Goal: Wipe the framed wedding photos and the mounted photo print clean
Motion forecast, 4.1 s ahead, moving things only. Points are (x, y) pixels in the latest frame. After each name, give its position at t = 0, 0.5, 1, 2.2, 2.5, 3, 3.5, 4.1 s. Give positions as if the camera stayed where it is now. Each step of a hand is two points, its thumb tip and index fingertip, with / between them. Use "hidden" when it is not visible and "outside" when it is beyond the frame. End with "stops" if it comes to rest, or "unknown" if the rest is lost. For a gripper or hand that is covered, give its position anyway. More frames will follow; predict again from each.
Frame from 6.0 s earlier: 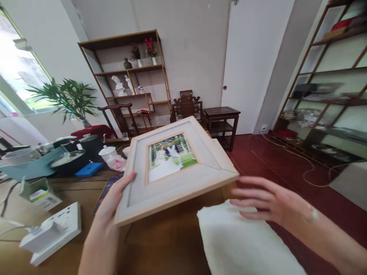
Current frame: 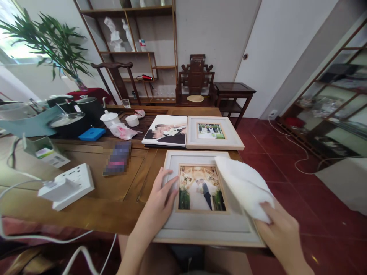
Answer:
white cleaning cloth: (245, 186) (227, 158) (228, 165) (234, 224) (222, 163) (232, 216) (224, 160) (238, 215)
left hand: (176, 189)/(181, 178) (175, 190)/(184, 179) (173, 187)/(178, 172) (172, 187)/(179, 174) (173, 187)/(180, 175) (172, 186)/(179, 174) (169, 182)/(180, 172) (168, 182)/(179, 171)
right hand: (264, 210)/(254, 211) (234, 175)/(214, 167) (232, 188)/(213, 181) (253, 265)/(208, 246) (219, 182)/(204, 172) (247, 251)/(210, 241) (223, 180)/(207, 170) (254, 256)/(218, 236)

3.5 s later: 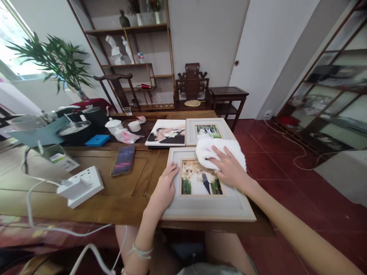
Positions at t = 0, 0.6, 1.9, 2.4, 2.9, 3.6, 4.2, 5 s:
white cleaning cloth: (220, 154) (234, 199) (220, 150) (226, 195) (218, 154) (222, 163) (226, 195) (217, 159)
right hand: (220, 172)/(206, 164) (249, 231)/(218, 218) (221, 165)/(207, 158) (247, 226)/(212, 217) (217, 171)/(203, 165) (222, 181)/(208, 174) (238, 221)/(210, 219) (220, 179)/(201, 174)

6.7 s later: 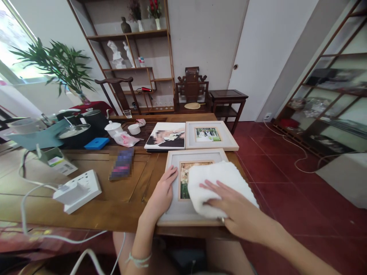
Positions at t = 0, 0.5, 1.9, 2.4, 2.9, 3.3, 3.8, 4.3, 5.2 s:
white cleaning cloth: (221, 188) (215, 167) (220, 177) (201, 178) (227, 170) (187, 155) (228, 154) (221, 154) (221, 153)
right hand: (232, 217)/(201, 203) (217, 187)/(197, 179) (228, 197)/(204, 190) (201, 200)/(181, 193) (231, 175)/(225, 167) (195, 160)/(177, 158) (236, 166)/(216, 161) (224, 172)/(207, 166) (218, 166)/(206, 157)

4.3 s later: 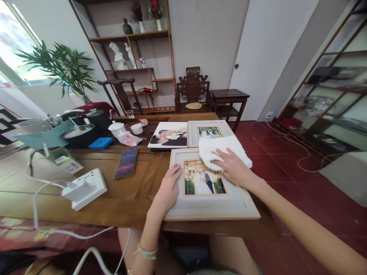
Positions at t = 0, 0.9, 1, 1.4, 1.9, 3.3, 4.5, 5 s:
white cleaning cloth: (224, 152) (224, 151) (225, 157) (233, 201) (220, 154) (228, 177) (251, 170) (187, 156)
left hand: (175, 179)/(185, 169) (175, 180)/(184, 169) (175, 179)/(184, 169) (174, 178)/(183, 169) (175, 179)/(184, 169) (182, 176)/(186, 168) stops
right hand: (227, 170)/(210, 164) (221, 164)/(209, 156) (222, 168)/(207, 161) (247, 234)/(209, 218) (215, 170)/(201, 162) (234, 200)/(210, 193) (255, 168)/(253, 172) (194, 164)/(181, 166)

